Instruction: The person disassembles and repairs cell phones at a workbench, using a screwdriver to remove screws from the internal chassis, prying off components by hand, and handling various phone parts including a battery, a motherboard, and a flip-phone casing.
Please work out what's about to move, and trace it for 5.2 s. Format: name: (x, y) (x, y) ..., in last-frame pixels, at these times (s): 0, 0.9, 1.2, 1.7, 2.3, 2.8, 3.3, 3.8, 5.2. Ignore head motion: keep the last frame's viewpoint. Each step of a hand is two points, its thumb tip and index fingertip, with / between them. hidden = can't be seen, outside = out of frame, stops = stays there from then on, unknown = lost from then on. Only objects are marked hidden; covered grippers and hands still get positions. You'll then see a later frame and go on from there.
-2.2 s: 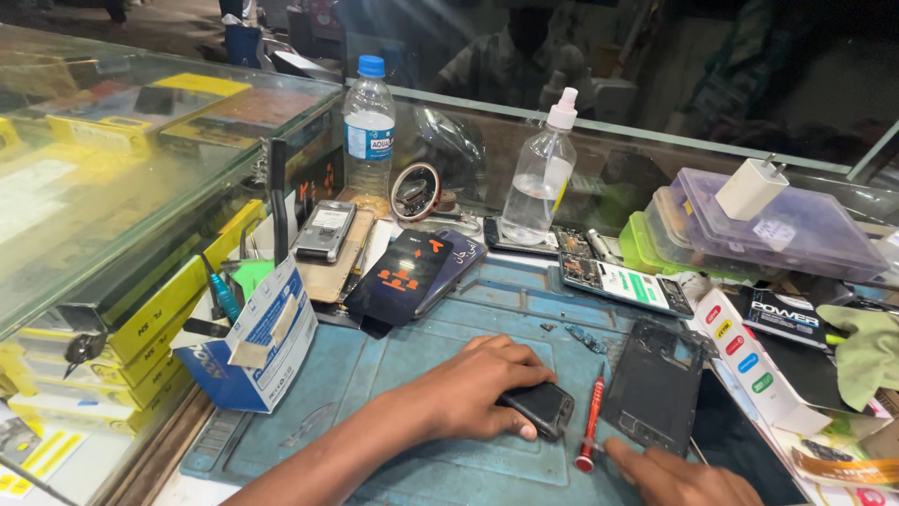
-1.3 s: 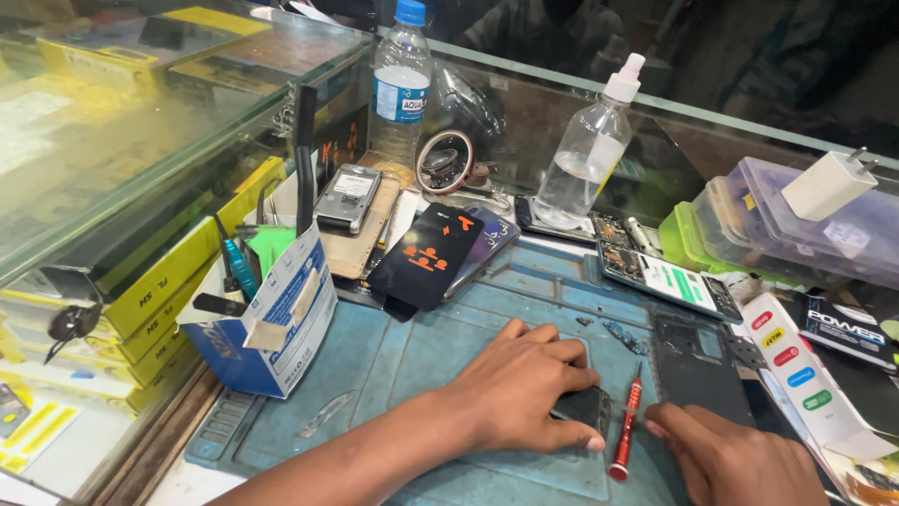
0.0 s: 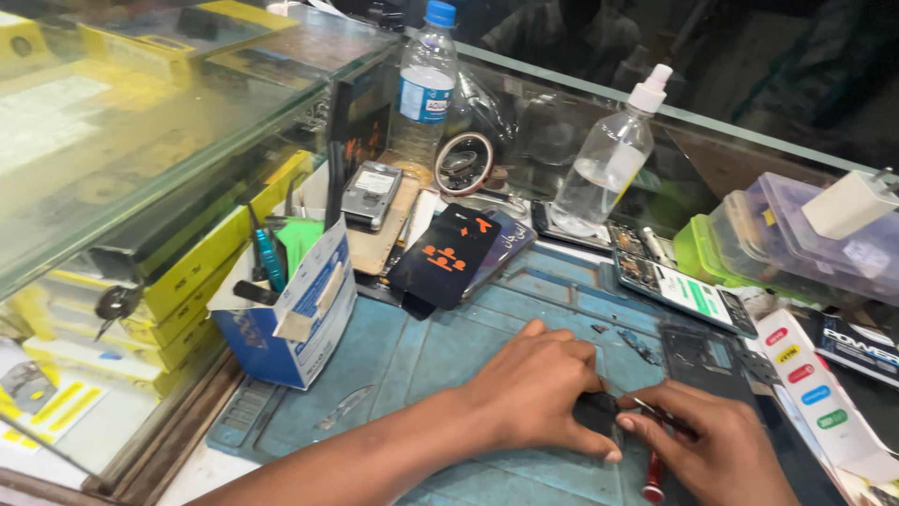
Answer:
red precision screwdriver: (655, 464) (718, 403) (676, 410) stops
black smartphone back frame: (707, 375) (727, 480) (780, 459) stops
thin metal pry blade: (657, 413) (727, 369) (617, 418) (622, 421) (620, 429) (618, 437) (618, 431) (620, 418) (620, 421)
left hand: (608, 470)/(597, 401) (580, 461)/(600, 395) (576, 463)/(601, 402) (586, 472)/(596, 404) (583, 467)/(593, 404) (584, 468)/(593, 405) (591, 470)/(601, 405) (589, 468)/(597, 404) (586, 461)/(591, 400)
right hand: (624, 422)/(623, 403) (746, 401)/(728, 387) (641, 450)/(641, 420) (643, 444)/(648, 430) (629, 452)/(637, 438) (629, 458)/(639, 452) (627, 449)/(632, 443) (629, 440)/(646, 437) (628, 442)/(644, 436)

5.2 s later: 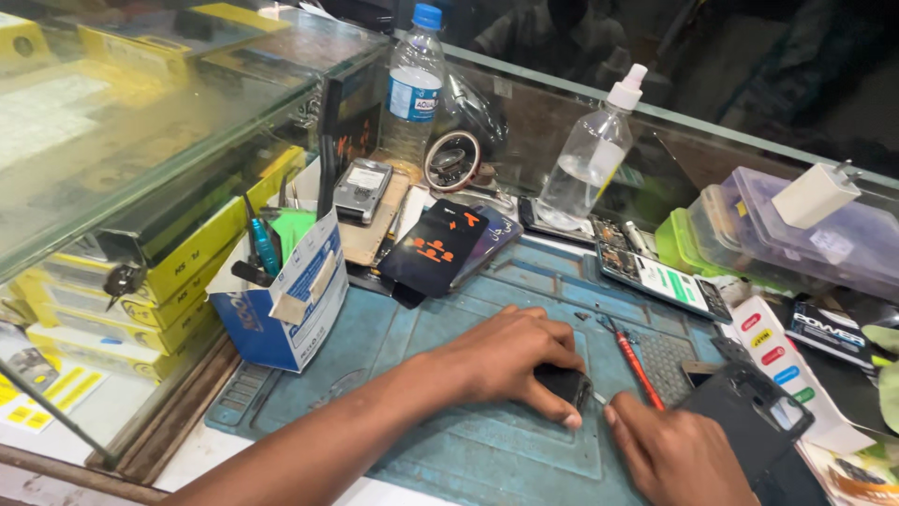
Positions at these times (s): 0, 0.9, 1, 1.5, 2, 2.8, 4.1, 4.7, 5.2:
small black Motorola phone: (562, 385) (560, 385) (560, 384) (561, 381) (569, 367) (583, 415) (586, 424) (585, 430) (583, 421)
thin metal pry blade: (600, 401) (597, 391) (599, 403) (593, 411) (603, 411) (618, 411) (612, 448) (623, 433) (611, 441)
left hand: (566, 434)/(572, 380) (570, 434)/(575, 375) (565, 432)/(570, 378) (566, 428)/(567, 374) (590, 403)/(591, 366) (579, 445)/(576, 395) stops
right hand: (607, 420)/(622, 414) (604, 413)/(622, 409) (606, 423)/(620, 417) (600, 430)/(620, 426) (652, 421)/(638, 408) (629, 427)/(638, 439) (627, 464)/(647, 475) (628, 455)/(650, 467) (624, 460)/(642, 470)

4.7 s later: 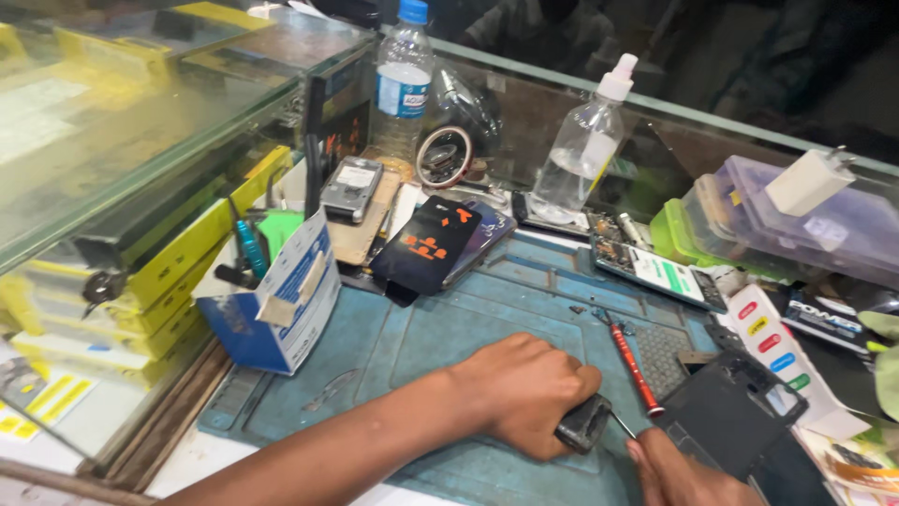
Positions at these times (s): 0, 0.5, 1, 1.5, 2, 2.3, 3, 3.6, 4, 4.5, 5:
small black Motorola phone: (583, 423) (581, 414) (583, 410) (581, 397) (581, 377) (577, 365) (570, 358) (579, 397) stops
black smartphone back frame: (729, 415) (729, 415) (729, 415) (729, 415) (729, 415) (729, 415) (729, 415) (729, 415) (729, 415) (721, 401) (708, 393)
thin metal pry blade: (622, 424) (611, 433) (619, 419) (614, 409) (613, 382) (609, 369) (593, 376) (637, 401) (615, 420) (619, 417) (617, 429)
left hand: (577, 445)/(567, 396) (575, 441)/(566, 389) (576, 439)/(567, 388) (579, 425)/(563, 381) (582, 408)/(566, 372) (579, 403)/(563, 366) (580, 389)/(556, 363) (591, 471)/(563, 376) (594, 461)/(571, 347) stops
right hand: (628, 447)/(650, 458) (624, 452)/(643, 461) (631, 437)/(641, 439) (617, 423)/(632, 427) (618, 396)/(627, 400) (613, 384)/(622, 388) (604, 394)/(607, 389) (648, 421)/(658, 419) (630, 443)/(641, 431) (640, 438)/(642, 430) (636, 447)/(632, 421)

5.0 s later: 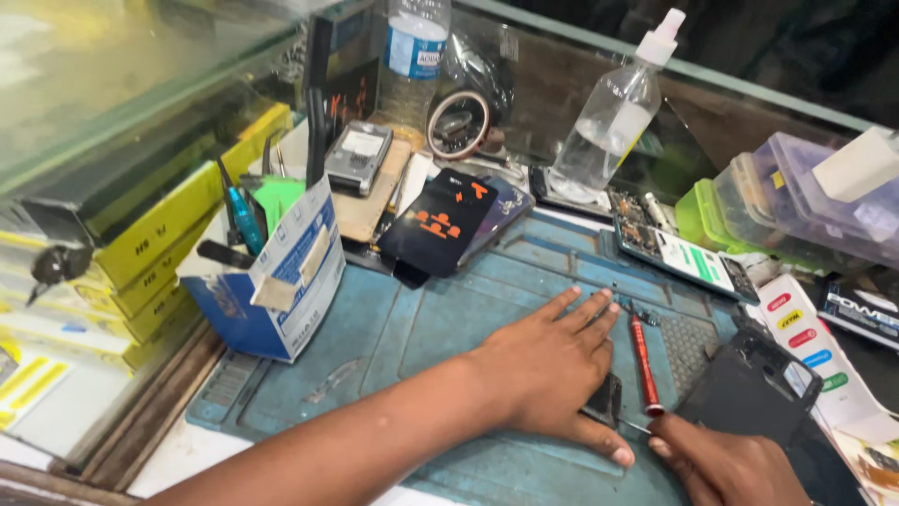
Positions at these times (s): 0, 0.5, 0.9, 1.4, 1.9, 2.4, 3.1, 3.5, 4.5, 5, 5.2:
small black Motorola phone: (603, 401) (600, 394) (603, 396) (602, 391) (609, 391) (605, 382) (609, 381) (607, 388) (608, 382) (580, 372) (577, 374)
thin metal pry blade: (636, 427) (636, 416) (675, 417) (634, 420) (649, 412) (646, 382) (635, 400) (629, 409) (634, 380) (692, 355) (676, 365)
left hand: (619, 467)/(590, 338) (610, 481)/(588, 321) (610, 481)/(590, 322) (624, 458)/(589, 332) (632, 453)/(581, 375) (606, 418)/(588, 360) (612, 409)/(592, 355) (600, 417)/(587, 358) (606, 404)/(587, 356) (556, 433)/(571, 323) (536, 420)/(549, 343)
right hand: (656, 447)/(653, 420) (634, 433)/(625, 405) (671, 438)/(680, 409) (646, 435)/(652, 423) (668, 431)/(670, 421) (666, 408)/(663, 400) (678, 401)/(678, 395) (648, 421)/(657, 416) (645, 406)/(656, 393) (702, 387)/(705, 376) (695, 401)/(698, 375)

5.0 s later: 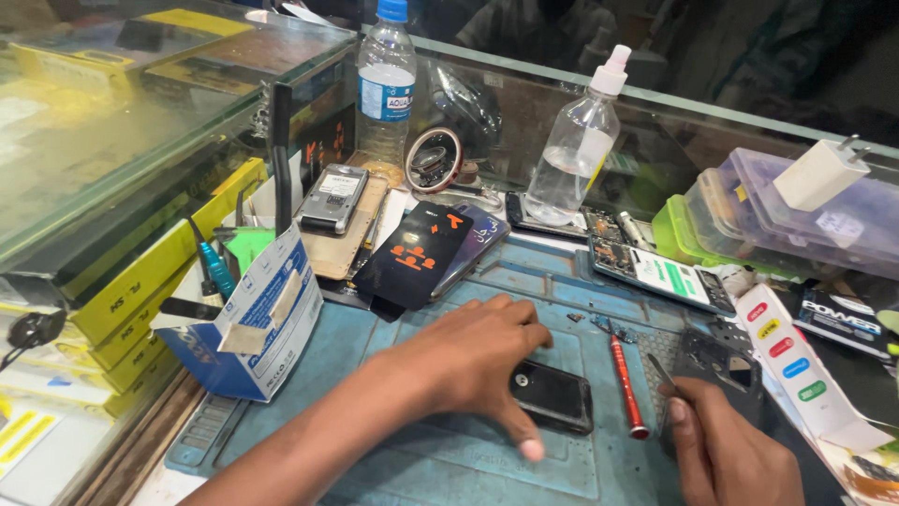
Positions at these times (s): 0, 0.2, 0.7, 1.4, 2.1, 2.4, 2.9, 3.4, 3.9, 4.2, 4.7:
small black Motorola phone: (546, 394) (545, 396) (568, 387) (571, 402) (576, 345) (570, 353) (527, 381) (541, 388) (538, 388) (540, 389) (543, 393)
thin metal pry blade: (660, 370) (642, 380) (608, 403) (658, 405) (648, 409) (638, 401) (599, 408) (582, 396) (587, 401) (582, 406) (584, 393)
left hand: (524, 457)/(538, 346) (505, 444)/(518, 367) (530, 420)/(577, 351) (529, 401)/(577, 355) (574, 415)/(616, 335) (584, 418)/(597, 314) (525, 430)/(533, 354) (553, 426)/(537, 364) (542, 447)/(537, 365) (544, 445)/(532, 366) (548, 450)/(531, 370)
right hand: (670, 401)/(675, 389) (662, 416)/(663, 389) (633, 433)/(635, 409) (669, 417)/(682, 399) (655, 426)/(668, 407) (657, 424)/(666, 408) (622, 434)/(625, 416) (610, 425)/(611, 405) (617, 436)/(607, 398) (605, 438)/(601, 409) (609, 428)/(608, 401)

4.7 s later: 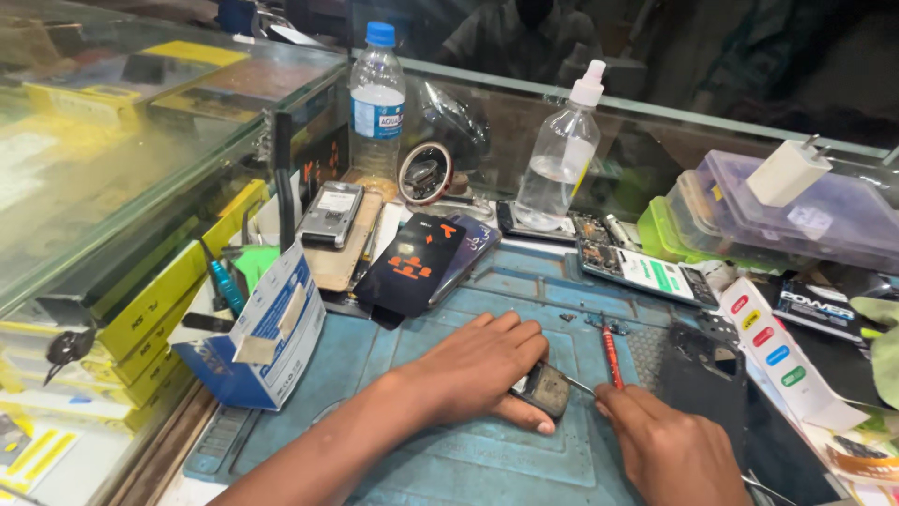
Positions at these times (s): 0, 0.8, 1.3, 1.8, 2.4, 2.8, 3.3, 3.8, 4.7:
small black Motorola phone: (539, 387) (539, 385) (538, 384) (541, 383) (542, 384) (546, 382) (551, 378) (553, 379) (557, 382)
thin metal pry blade: (579, 385) (581, 387) (579, 389) (586, 402) (582, 394) (576, 398) hidden hidden (592, 393)
left hand: (545, 439)/(527, 365) (546, 435)/(528, 363) (547, 434)/(526, 361) (549, 434)/(526, 362) (554, 433)/(529, 361) (562, 428)/(528, 362) (568, 427)/(527, 357) (568, 424)/(527, 358) (574, 427)/(532, 358)
right hand: (604, 417)/(601, 392) (603, 416)/(603, 398) (612, 416)/(602, 397) (627, 432)/(609, 402) (639, 433)/(598, 387) (624, 441)/(603, 387) (610, 432)/(598, 381) (615, 442)/(591, 377) (649, 453)/(616, 399)

